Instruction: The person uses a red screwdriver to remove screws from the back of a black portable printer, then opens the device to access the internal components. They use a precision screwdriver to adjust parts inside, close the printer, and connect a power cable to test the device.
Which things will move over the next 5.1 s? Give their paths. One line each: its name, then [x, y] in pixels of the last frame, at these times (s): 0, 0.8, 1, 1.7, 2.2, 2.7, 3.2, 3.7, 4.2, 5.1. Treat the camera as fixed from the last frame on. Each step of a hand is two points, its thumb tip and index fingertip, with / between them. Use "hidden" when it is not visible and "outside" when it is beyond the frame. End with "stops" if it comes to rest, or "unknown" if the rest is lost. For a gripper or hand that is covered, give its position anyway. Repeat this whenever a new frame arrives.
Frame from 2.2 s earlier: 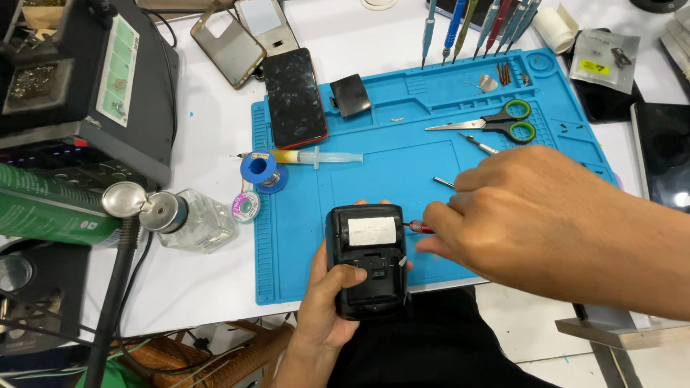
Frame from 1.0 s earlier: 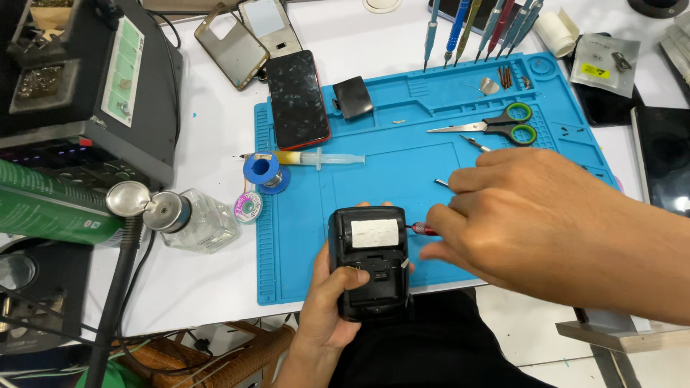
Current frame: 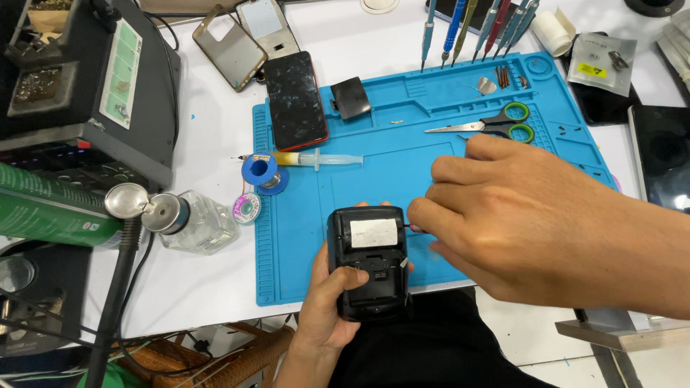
black portable printer: [369, 264] [369, 264] [368, 263] [368, 263] [376, 260] [382, 259] [378, 257] [369, 258] [365, 238] [368, 235]
red precision screwdriver: [416, 228] [415, 229] [422, 229] [419, 229] [678, 212] [628, 124] [588, 114] [556, 116] [482, 258] [461, 248]
left hand: [369, 276]/[369, 215] [370, 277]/[369, 214] [369, 277]/[368, 213] [371, 278]/[369, 214] [373, 274]/[376, 210] [382, 269]/[367, 204] [376, 272]/[367, 205] [368, 271]/[361, 203] [348, 239]/[355, 180] [358, 238]/[349, 179]
right hand: [437, 249]/[450, 233] [428, 244]/[457, 239] [429, 254]/[458, 235] [434, 242]/[467, 242] outside/[688, 233] [605, 136]/[618, 148] [565, 127]/[572, 129] [564, 131]/[572, 129] [477, 274]/[475, 279] [429, 263]/[434, 274]

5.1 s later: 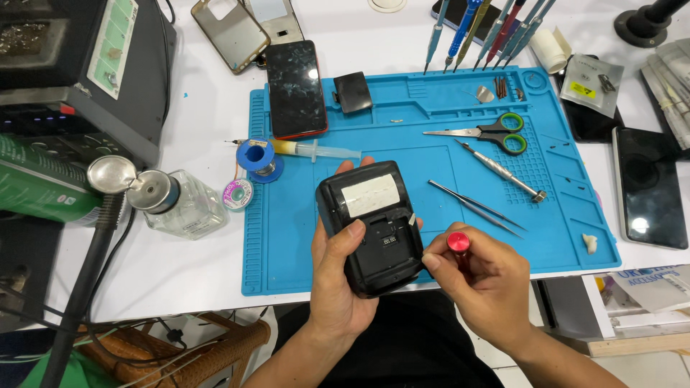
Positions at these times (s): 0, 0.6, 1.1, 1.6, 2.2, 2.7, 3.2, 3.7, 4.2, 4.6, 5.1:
black portable printer: [371, 227] [369, 229] [375, 230] [373, 227] [352, 218] [351, 219] [352, 219] [350, 220] [351, 215] [350, 208] [346, 198]
red precision screwdriver: [459, 247] [456, 251] [450, 235] [453, 231] [501, 242] [478, 245] [475, 247] [483, 254] [500, 248] [505, 237] [516, 233]
left hand: [363, 229]/[354, 171] [362, 231]/[353, 172] [371, 239]/[355, 177] [359, 223]/[358, 177] [337, 215]/[332, 174] [339, 220]/[333, 173] [341, 220]/[334, 173] [342, 228]/[335, 172] [332, 211]/[336, 172] [327, 197]/[349, 169] [314, 181]/[345, 166]
right hand: [427, 260]/[431, 271] [429, 262]/[432, 269] [423, 262]/[432, 271] [441, 244]/[428, 258] [493, 253]/[517, 230] [469, 261]/[492, 246] [466, 260]/[487, 248] [477, 270]/[495, 256] [493, 253]/[509, 261] [498, 239]/[521, 227] [511, 230]/[533, 219]

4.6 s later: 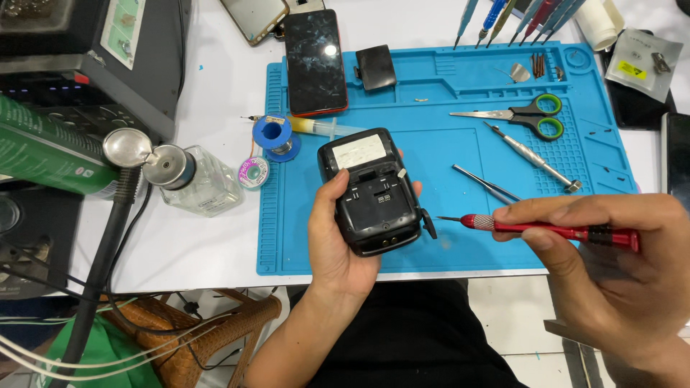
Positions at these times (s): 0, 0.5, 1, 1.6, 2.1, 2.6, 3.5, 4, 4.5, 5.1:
black portable printer: [370, 192] [366, 180] [370, 183] [375, 193] [376, 195] [378, 196] [362, 202] stops
red precision screwdriver: [541, 230] [556, 226] [548, 218] [537, 225] [545, 228] [538, 227] [489, 233] [469, 231] [475, 230] [475, 236]
left hand: [346, 179]/[370, 150] [333, 162]/[366, 147] [342, 165]/[375, 149] [356, 186]/[365, 157] [356, 189]/[362, 151] [359, 191]/[359, 147] [352, 203]/[341, 152] [353, 205]/[338, 155] stops
right hand: [532, 232]/[561, 220] [551, 223]/[578, 212] [549, 220]/[584, 202] [538, 227]/[574, 221] [545, 233]/[582, 219] [536, 234]/[573, 223] [490, 241]/[506, 232] [482, 239]/[479, 238] [462, 241]/[479, 232] [470, 258]/[477, 239]

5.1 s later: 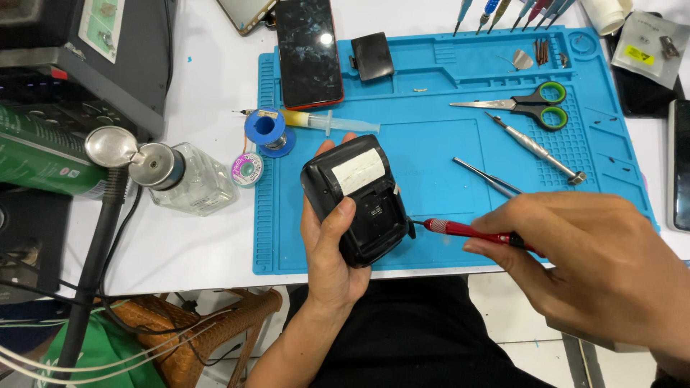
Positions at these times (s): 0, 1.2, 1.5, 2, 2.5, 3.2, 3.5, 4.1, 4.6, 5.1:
red precision screwdriver: [480, 234] [458, 229] [473, 234] [438, 226] [430, 224] [429, 223] [428, 222] [431, 223] [434, 226] [427, 224]
left hand: [351, 207]/[333, 151] [350, 207]/[331, 150] [352, 208]/[332, 151] [360, 213]/[332, 150] [358, 211]/[330, 149] [363, 209]/[335, 149] [362, 208]/[334, 148] [365, 206]/[334, 148] [359, 210]/[334, 150] [364, 214]/[333, 151]
right hand: [475, 257]/[481, 237] [489, 243]/[456, 242] [487, 245]/[485, 257] [500, 248]/[454, 237] [501, 247]/[452, 241] [494, 247]/[458, 244] [491, 236]/[466, 250] [454, 248]/[474, 251] [448, 257]/[478, 255] [476, 238]/[461, 248]

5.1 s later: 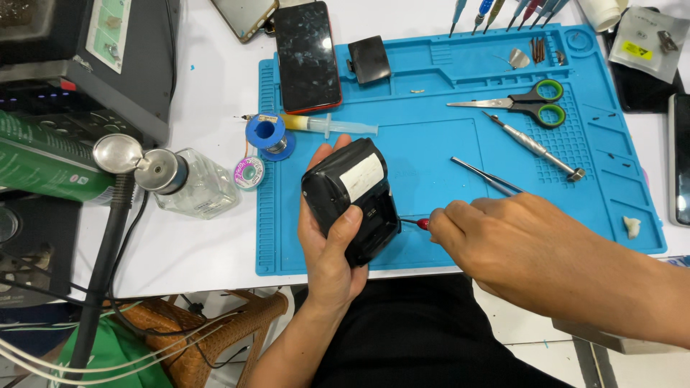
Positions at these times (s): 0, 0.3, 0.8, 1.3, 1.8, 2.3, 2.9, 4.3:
right hand: [473, 237]/[459, 247] [445, 246]/[447, 234] [451, 246]/[472, 250] [444, 247]/[462, 246] [447, 247]/[452, 242] [477, 241]/[447, 238] [477, 247]/[444, 237] [434, 246]/[464, 248]

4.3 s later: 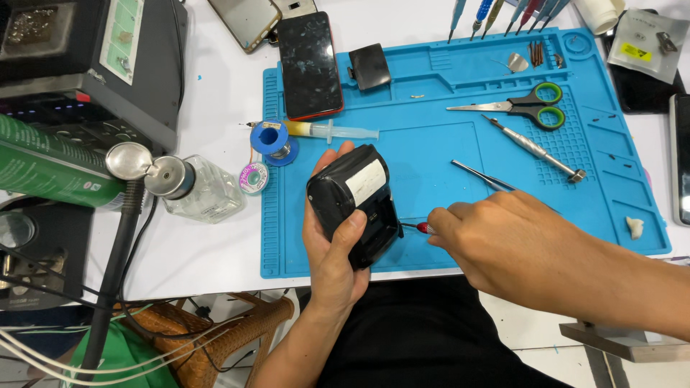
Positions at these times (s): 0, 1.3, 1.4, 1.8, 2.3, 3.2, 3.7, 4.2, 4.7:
black portable printer: [354, 206] [416, 209] [418, 211] [417, 215] [394, 208] [376, 211] [370, 196] [394, 203] [383, 206]
red precision screwdriver: [427, 228] [501, 295] [512, 293] [525, 285] outside [618, 119] [545, 238] [497, 271] [496, 282]
left hand: [365, 217]/[333, 160] [367, 186]/[423, 173] [370, 187]/[427, 176] [370, 184]/[449, 174] [356, 188]/[396, 160] [349, 204]/[363, 174] [326, 187]/[354, 144] [364, 198]/[371, 145] [365, 209]/[359, 153]
right hand: [434, 248]/[464, 249] [470, 253]/[459, 233] [476, 262]/[460, 233] [463, 280]/[476, 226] [673, 144]/[674, 140] [630, 130]/[604, 121] [508, 249]/[504, 242] [432, 269]/[435, 258] [431, 271]/[436, 259]

